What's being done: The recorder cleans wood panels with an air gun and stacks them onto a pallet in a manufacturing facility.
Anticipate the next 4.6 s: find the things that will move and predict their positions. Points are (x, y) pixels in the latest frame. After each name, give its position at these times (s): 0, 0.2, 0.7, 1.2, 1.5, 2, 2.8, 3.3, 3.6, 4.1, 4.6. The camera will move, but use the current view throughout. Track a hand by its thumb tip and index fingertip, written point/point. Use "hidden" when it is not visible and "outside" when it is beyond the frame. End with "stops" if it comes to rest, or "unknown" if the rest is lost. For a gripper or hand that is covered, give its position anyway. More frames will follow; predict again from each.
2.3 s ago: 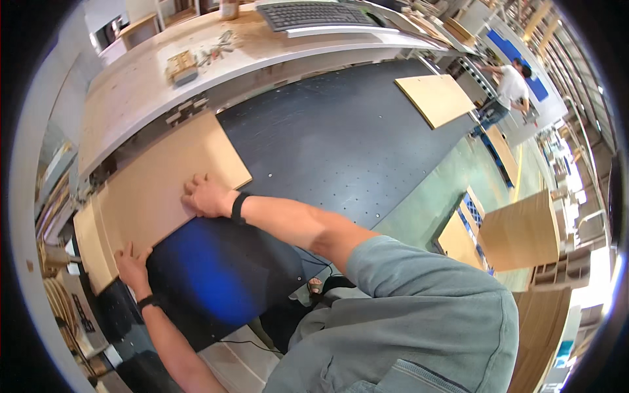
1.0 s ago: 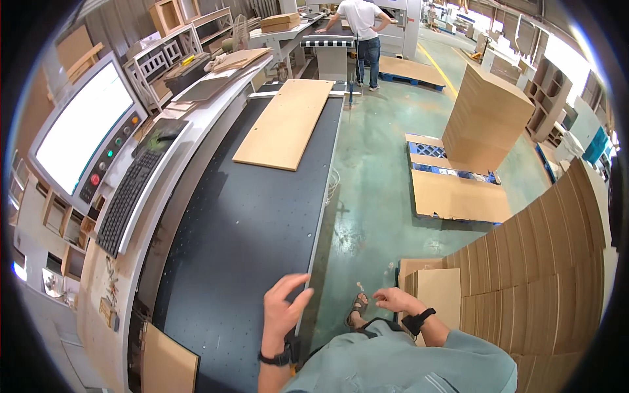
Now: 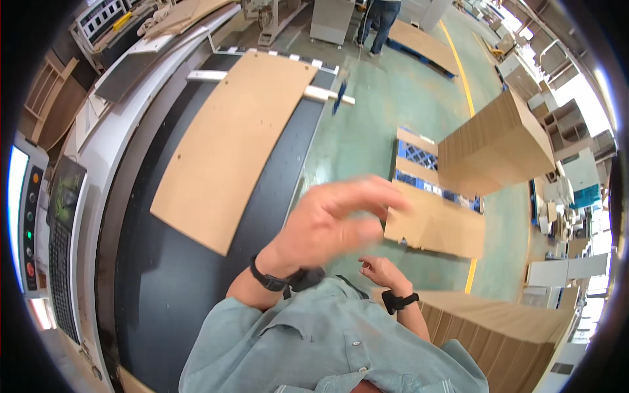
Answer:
blue air gun: (340, 96) (340, 96) (340, 96) (356, 68) (358, 21) (320, 40) (222, 69) (181, 126) (209, 198) (323, 33) (334, 67)
left hand: (374, 235)/(395, 212) (287, 164)/(276, 144) (271, 168)/(244, 149) (281, 167)/(248, 156) (280, 165)/(253, 154) (280, 162)/(255, 152) (285, 153)/(261, 148) (221, 243)/(211, 245) (209, 279)/(206, 280) (227, 215)/(207, 207) (286, 152)/(271, 131)
right hand: (364, 268)/(363, 260) (369, 213)/(368, 209) (347, 113)/(351, 99) (350, 85)/(347, 81) (359, 37)/(355, 34) (333, 52)/(333, 47) (235, 71)/(231, 66) (195, 124)/(189, 117) (241, 185)/(232, 182) (334, 44)/(331, 38) (330, 95)/(329, 93)

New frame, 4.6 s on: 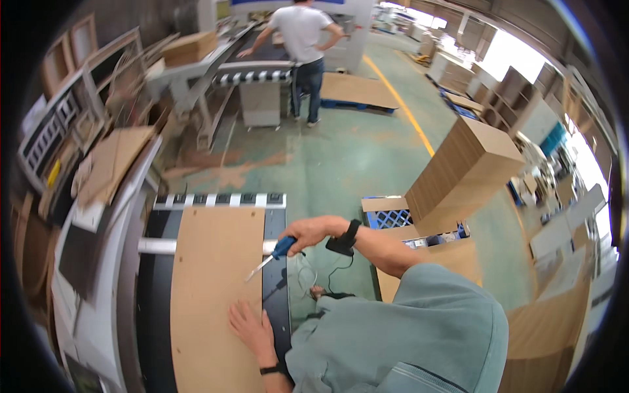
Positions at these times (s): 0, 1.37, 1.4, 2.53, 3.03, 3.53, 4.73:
blue air gun: (283, 247) (307, 233) (307, 232) (295, 238) (289, 242) stops
left hand: (266, 315)/(244, 302) (254, 304)/(236, 293) (254, 303)/(235, 292) (228, 310)/(216, 299) (175, 314)/(160, 315) (186, 315)/(167, 310) (234, 338)/(204, 325)
right hand: (288, 259)/(285, 253) (311, 241)/(314, 236) (310, 240)/(314, 235) (298, 246)/(301, 244) (298, 250)/(302, 248) (297, 249)/(299, 249) (297, 253)/(299, 254)

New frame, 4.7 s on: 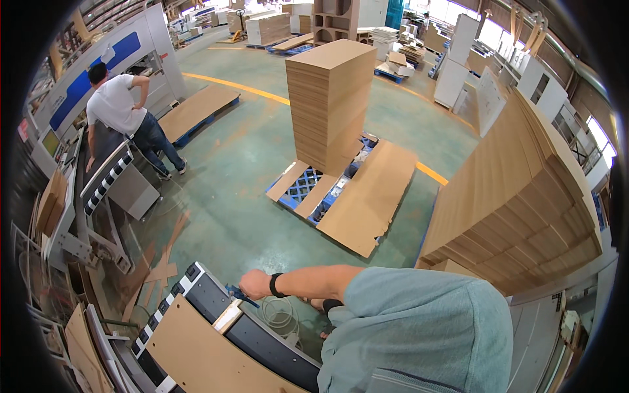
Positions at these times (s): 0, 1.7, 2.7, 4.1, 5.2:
blue air gun: (238, 294) (239, 293) (238, 296) (251, 284) hidden
left hand: (279, 392)/outside (280, 385)/outside (270, 386)/outside (288, 383)/outside (288, 382)/outside

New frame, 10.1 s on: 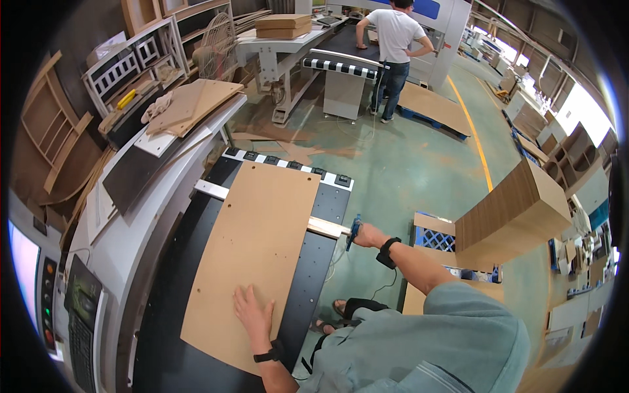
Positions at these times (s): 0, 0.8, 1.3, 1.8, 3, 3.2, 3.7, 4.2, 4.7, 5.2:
light wood panel: (253, 257) (253, 257) (244, 262) (241, 256) stops
left hand: (273, 304)/(250, 287) outside outside outside outside outside stops
right hand: (353, 236)/(358, 237) (361, 296)/(363, 294) (274, 317)/(256, 312) (270, 310)/(250, 305) (284, 306)/(274, 295) (284, 308)/(270, 300) (282, 312)/(270, 303) (285, 310)/(282, 304) stops

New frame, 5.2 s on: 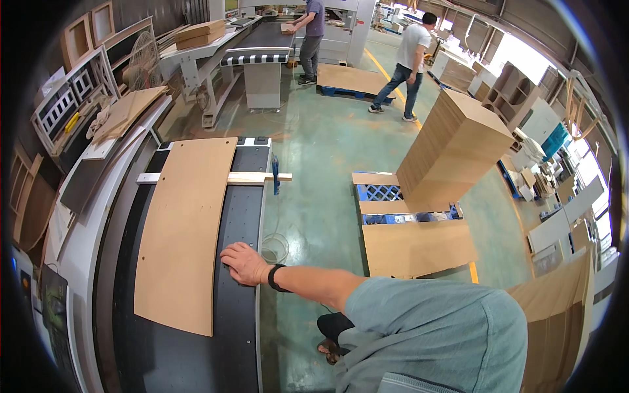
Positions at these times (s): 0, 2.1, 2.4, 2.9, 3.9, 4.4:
right hand: (232, 268)/(224, 261) (244, 305)/(240, 288) (236, 311)/(239, 291) (232, 316)/(233, 295) (226, 362)/(213, 349) outside

